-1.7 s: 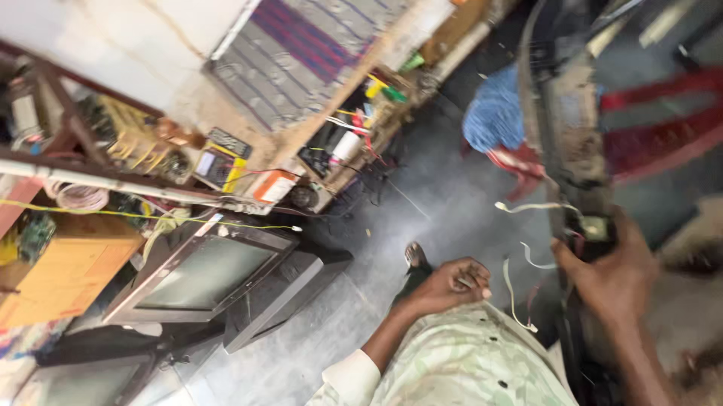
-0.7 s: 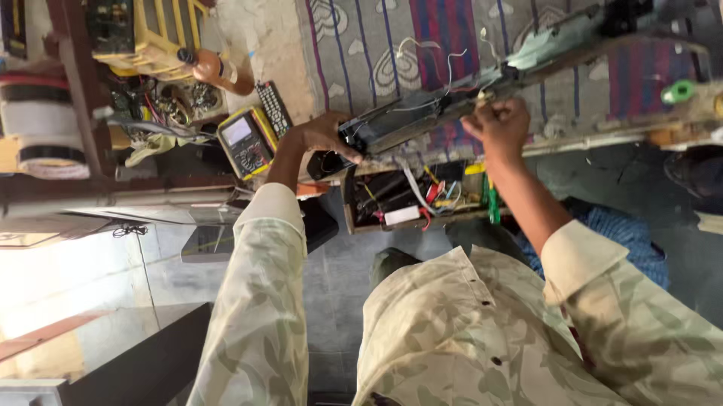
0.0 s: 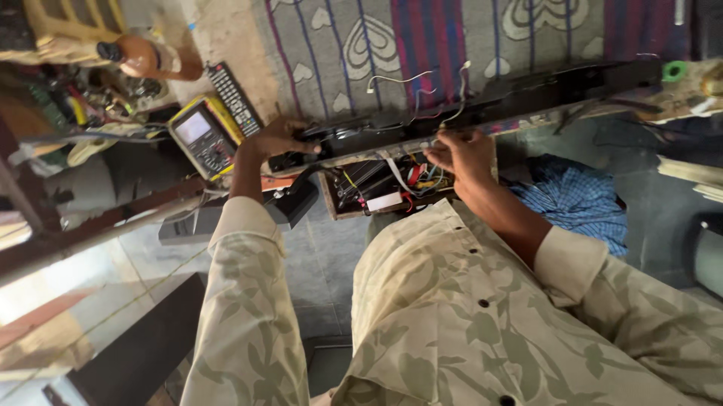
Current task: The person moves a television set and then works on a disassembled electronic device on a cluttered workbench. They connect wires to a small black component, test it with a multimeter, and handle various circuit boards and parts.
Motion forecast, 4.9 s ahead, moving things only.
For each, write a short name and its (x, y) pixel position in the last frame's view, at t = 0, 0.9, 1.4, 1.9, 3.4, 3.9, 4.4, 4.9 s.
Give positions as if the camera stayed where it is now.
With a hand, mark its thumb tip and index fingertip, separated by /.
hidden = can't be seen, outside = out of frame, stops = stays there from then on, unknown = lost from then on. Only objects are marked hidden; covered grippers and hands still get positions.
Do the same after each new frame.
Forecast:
long black TV panel with wires: (463, 116) (445, 123) (420, 132) (422, 144) (408, 96) stops
black speaker with red wire: (364, 176) (364, 176) (364, 176) hidden (350, 176) (346, 225) (350, 203) (384, 161)
black speaker with white wire and label: (371, 187) (371, 187) (371, 187) hidden (362, 184) (360, 235) (371, 213) (415, 166)
left hand: (315, 152)/(309, 131) (285, 153)/(272, 144) (335, 196)/(332, 192) (361, 178)/(346, 176) (356, 193)/(341, 178) (344, 259)/(341, 221) (349, 243)/(343, 197) (377, 185)/(377, 157)
right hand: (442, 132)/(442, 135) (469, 148)/(465, 149) (475, 132)/(467, 147) (471, 145)/(461, 144) (464, 104)/(463, 111) (398, 190)/(390, 179) (388, 196)/(367, 148) (406, 157)/(410, 143)

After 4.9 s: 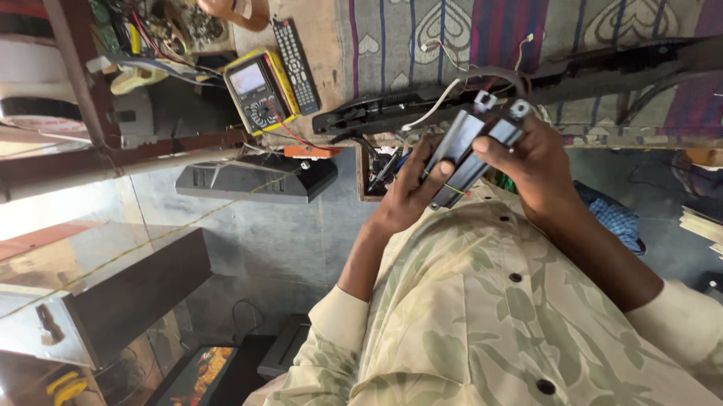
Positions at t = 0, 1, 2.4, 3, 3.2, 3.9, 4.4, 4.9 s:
long black TV panel with wires: (531, 81) (531, 81) (513, 85) (500, 125) (495, 131) (512, 116) (498, 114) (492, 112)
black speaker with red wire: (454, 144) (380, 87) (375, 14) (382, 35) (375, 50) stops
black speaker with white wire and label: (483, 156) (571, 139) (568, 142) (540, 180) (538, 181) (559, 176) (544, 155) (542, 160)
left hand: (446, 166)/(447, 139) (363, 96)/(388, 87) (376, 14)/outside (375, 47)/(371, 21) (366, 82)/(360, 57) (376, 118)/(376, 107) (365, 106)/(373, 98) (321, 127)/(322, 119)
right hand: (483, 143)/(488, 130) (549, 139)/(594, 112) (550, 119)/(562, 85) (533, 151)/(546, 138) (533, 150)/(542, 134) (566, 139)/(572, 125) (543, 127)/(546, 122) (542, 130)/(543, 125)

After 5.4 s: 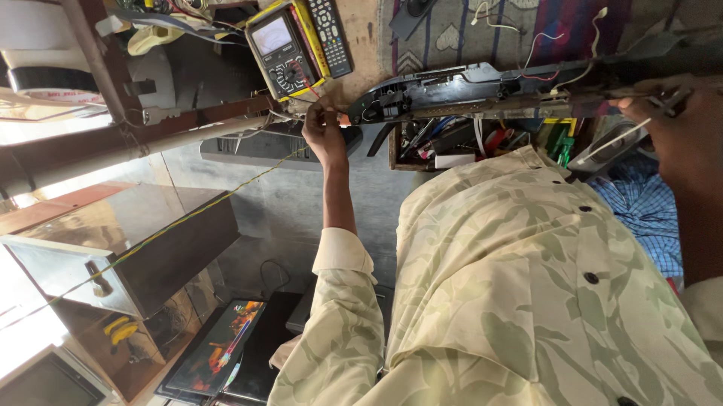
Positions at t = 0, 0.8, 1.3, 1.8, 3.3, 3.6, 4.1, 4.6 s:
long black TV panel with wires: (554, 88) (573, 86) (571, 85) (570, 85) (572, 68) stops
black speaker with white wire and label: (616, 141) (618, 141) (620, 138) (624, 135) (658, 110) (671, 104) (631, 102) (621, 104)
left hand: (330, 108)/(330, 101) (378, 88)/(379, 80) (501, 60)/(501, 50) (491, 22)/(488, 19) (485, 28)/(488, 11) (479, 29)/(462, 14) (560, 123)/(566, 81) (555, 128)/(555, 74)
right hand: (626, 103)/(625, 104) (623, 106)/(630, 103) (621, 110)/(642, 93) (629, 110)/(647, 91) outside/(708, 71) outside outside/(699, 66) outside/(689, 78)

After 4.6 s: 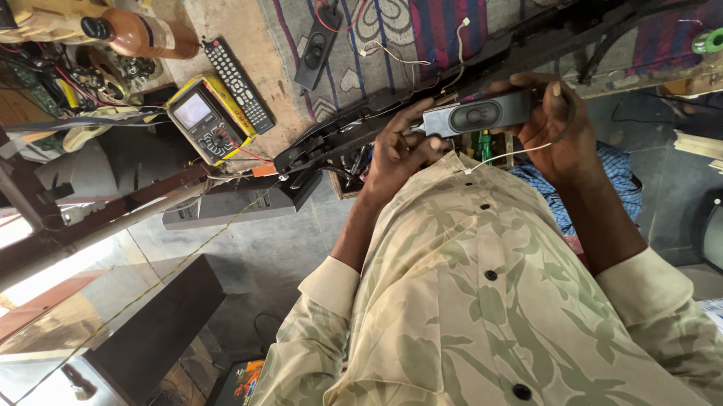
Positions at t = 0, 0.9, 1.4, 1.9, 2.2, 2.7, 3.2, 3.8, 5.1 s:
black speaker with white wire and label: (479, 114) (471, 117) (475, 117) (480, 150) (473, 175) (480, 190) (500, 194) (510, 173) (539, 98)
left hand: (439, 143)/(427, 98) (460, 172)/(422, 98) (458, 168)/(425, 98) (444, 187)/(435, 124) (427, 187)/(419, 136) (369, 53)/(362, 48) (374, 62)/(376, 55) (475, 202)/(483, 152) (527, 106)/(520, 79)
right hand: (556, 88)/(518, 84) (552, 97)/(513, 97) (557, 97)/(515, 95) (520, 147)/(510, 138) (520, 174)/(515, 165) (522, 186)/(517, 179) (545, 179)/(532, 178) (562, 151)/(545, 155) (531, 138)/(553, 104)

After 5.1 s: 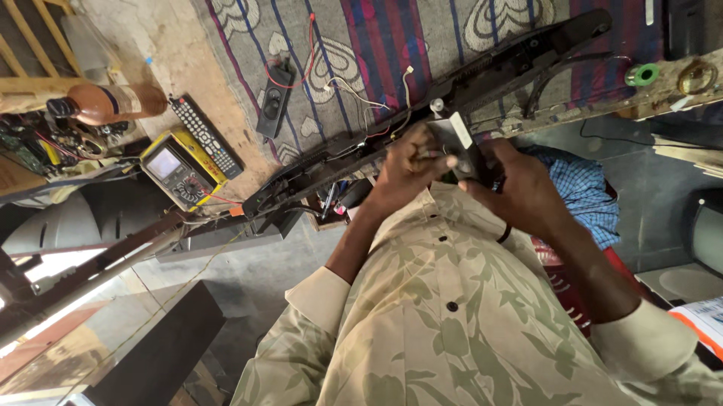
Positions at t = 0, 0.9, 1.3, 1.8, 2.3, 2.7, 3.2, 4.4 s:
long black TV panel with wires: (412, 120) (412, 120) (435, 111) (446, 123) (420, 129) (443, 121) (433, 143) (387, 107)
black speaker with white wire and label: (465, 149) (410, 112) (415, 115) (418, 116) (414, 159) (389, 150) (334, 146) (268, 218)
left hand: (453, 159)/(448, 131) (395, 98)/(425, 85) (426, 132)/(408, 76) (427, 155)/(408, 92) (412, 182)/(409, 150) (389, 156)/(387, 134) (310, 144)/(349, 135) (237, 218)/(292, 192)
right hand: (462, 186)/(481, 153) (499, 93)/(495, 99) (487, 84)/(490, 78) (495, 122)/(499, 112) (501, 108)/(489, 110) (491, 119)/(484, 125) (477, 136)/(468, 134) (419, 236)/(416, 217)

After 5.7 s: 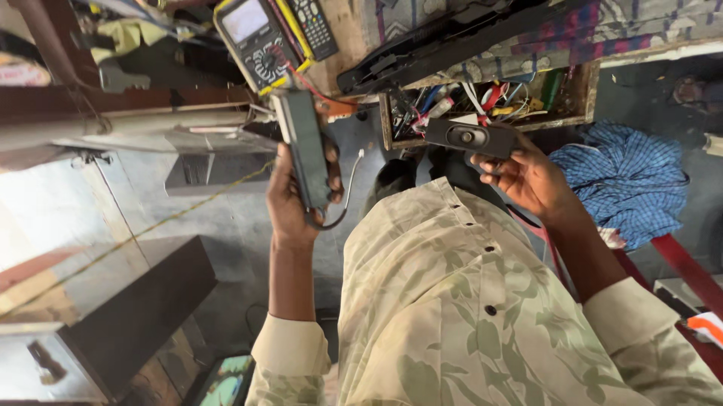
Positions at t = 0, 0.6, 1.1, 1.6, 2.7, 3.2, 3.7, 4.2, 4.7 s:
long black TV panel with wires: (497, 25) (497, 25) (497, 25) (497, 25) (497, 25) (508, 32) (508, 62) (511, 77) (510, 75)
black speaker with white wire and label: (305, 149) (336, 245) (333, 258) (288, 272) outside outside outside outside outside
black speaker with silver cone: (470, 136) (367, 188) (287, 181) hidden hidden hidden hidden hidden hidden
left hand: (278, 147)/(319, 129) (367, 253)/(341, 240) (348, 256)/(335, 255) (291, 288)/(293, 251) (553, 33)/(523, 38) (518, 24)/outside (530, 61)/(548, 24) (530, 67)/(546, 36) (533, 57)/(548, 37)
right hand: (513, 152)/(491, 129) (401, 183)/(380, 172) (301, 179)/(294, 172) (316, 180)/(314, 179) outside outside outside outside outside

